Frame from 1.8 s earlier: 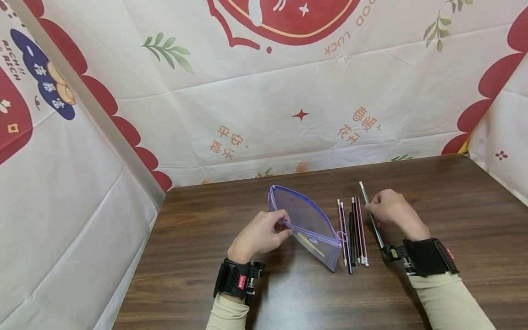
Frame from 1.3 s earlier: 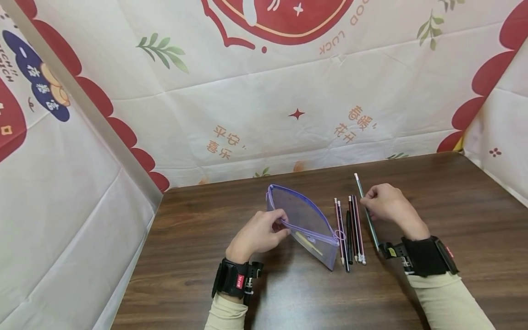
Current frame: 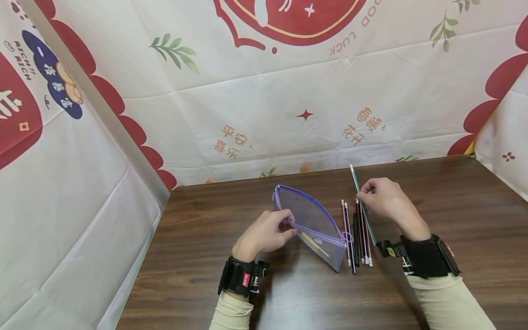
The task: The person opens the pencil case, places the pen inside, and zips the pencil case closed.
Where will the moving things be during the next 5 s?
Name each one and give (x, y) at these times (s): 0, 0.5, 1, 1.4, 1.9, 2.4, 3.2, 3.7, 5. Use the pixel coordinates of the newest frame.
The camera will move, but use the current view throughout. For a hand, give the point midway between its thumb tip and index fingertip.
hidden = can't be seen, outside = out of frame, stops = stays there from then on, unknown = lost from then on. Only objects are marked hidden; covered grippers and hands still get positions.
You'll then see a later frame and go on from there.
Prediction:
teal pencil: (363, 205) (358, 203) (355, 196) (355, 193) (355, 187) (355, 181) (350, 176) (333, 183) (316, 200)
right hand: (368, 196) (363, 193) (363, 188) (363, 184) (363, 180) (363, 176) (358, 174) (343, 181) (325, 201)

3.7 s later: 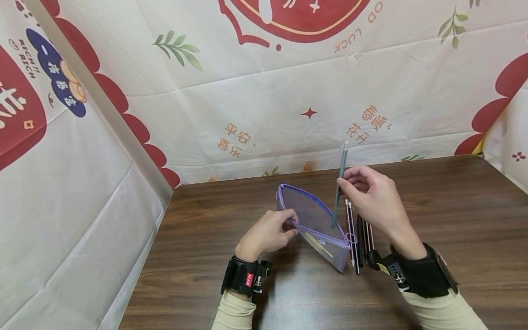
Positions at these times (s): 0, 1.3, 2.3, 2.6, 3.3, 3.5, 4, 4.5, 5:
teal pencil: (340, 184) (321, 201) (316, 233) stops
right hand: (348, 181) (329, 200) (327, 205) (331, 203) (348, 193) (354, 190) (366, 187) (374, 194) (379, 208)

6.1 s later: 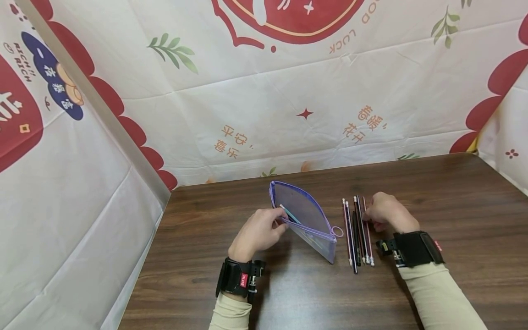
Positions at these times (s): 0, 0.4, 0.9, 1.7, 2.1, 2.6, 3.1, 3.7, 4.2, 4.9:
red striped pencil: (368, 231) (374, 230) (375, 224) (374, 209) (373, 201) (370, 193) (369, 185) (366, 180) stops
right hand: (377, 217) (376, 218) (378, 210) (381, 201) (378, 190) (378, 182) (379, 175) (374, 172) stops

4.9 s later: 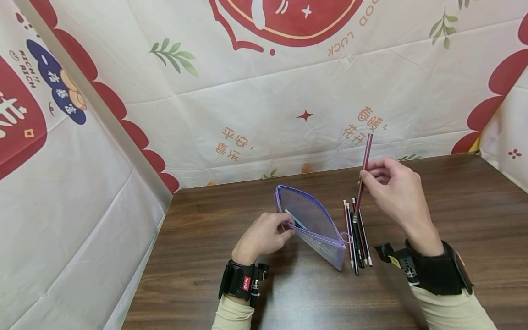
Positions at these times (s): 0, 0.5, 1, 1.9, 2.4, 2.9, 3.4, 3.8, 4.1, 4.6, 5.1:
red striped pencil: (363, 178) (360, 178) (356, 180) (343, 186) (340, 188) (333, 190) (327, 195) (325, 198) (325, 200) (324, 203) (322, 206)
right hand: (371, 172) (367, 172) (365, 175) (351, 181) (348, 183) (341, 186) (335, 191) (333, 194) (331, 196) (329, 200) (327, 203)

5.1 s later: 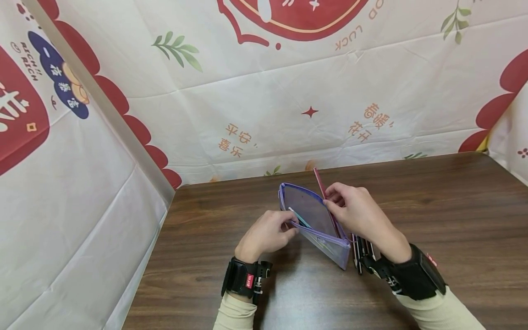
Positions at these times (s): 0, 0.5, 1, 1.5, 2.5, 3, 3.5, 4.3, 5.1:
right hand: (332, 201) (329, 208) (330, 208) (334, 204) (356, 201) (360, 203) (365, 210) (373, 217) (378, 219)

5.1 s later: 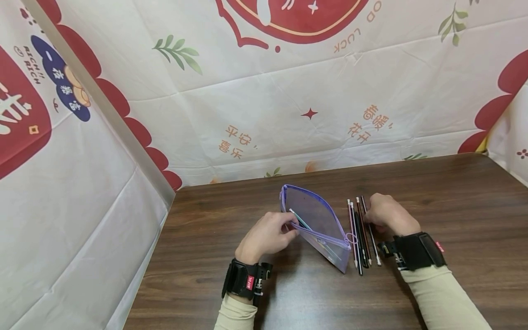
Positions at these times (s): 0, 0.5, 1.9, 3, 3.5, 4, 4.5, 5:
dark blue striped pencil: (371, 230) (374, 229) (374, 229) (373, 217) (371, 213) (369, 210) (366, 205) (366, 199)
right hand: (378, 219) (378, 217) (379, 218) (380, 210) (378, 204) (376, 202) (373, 196) (373, 190)

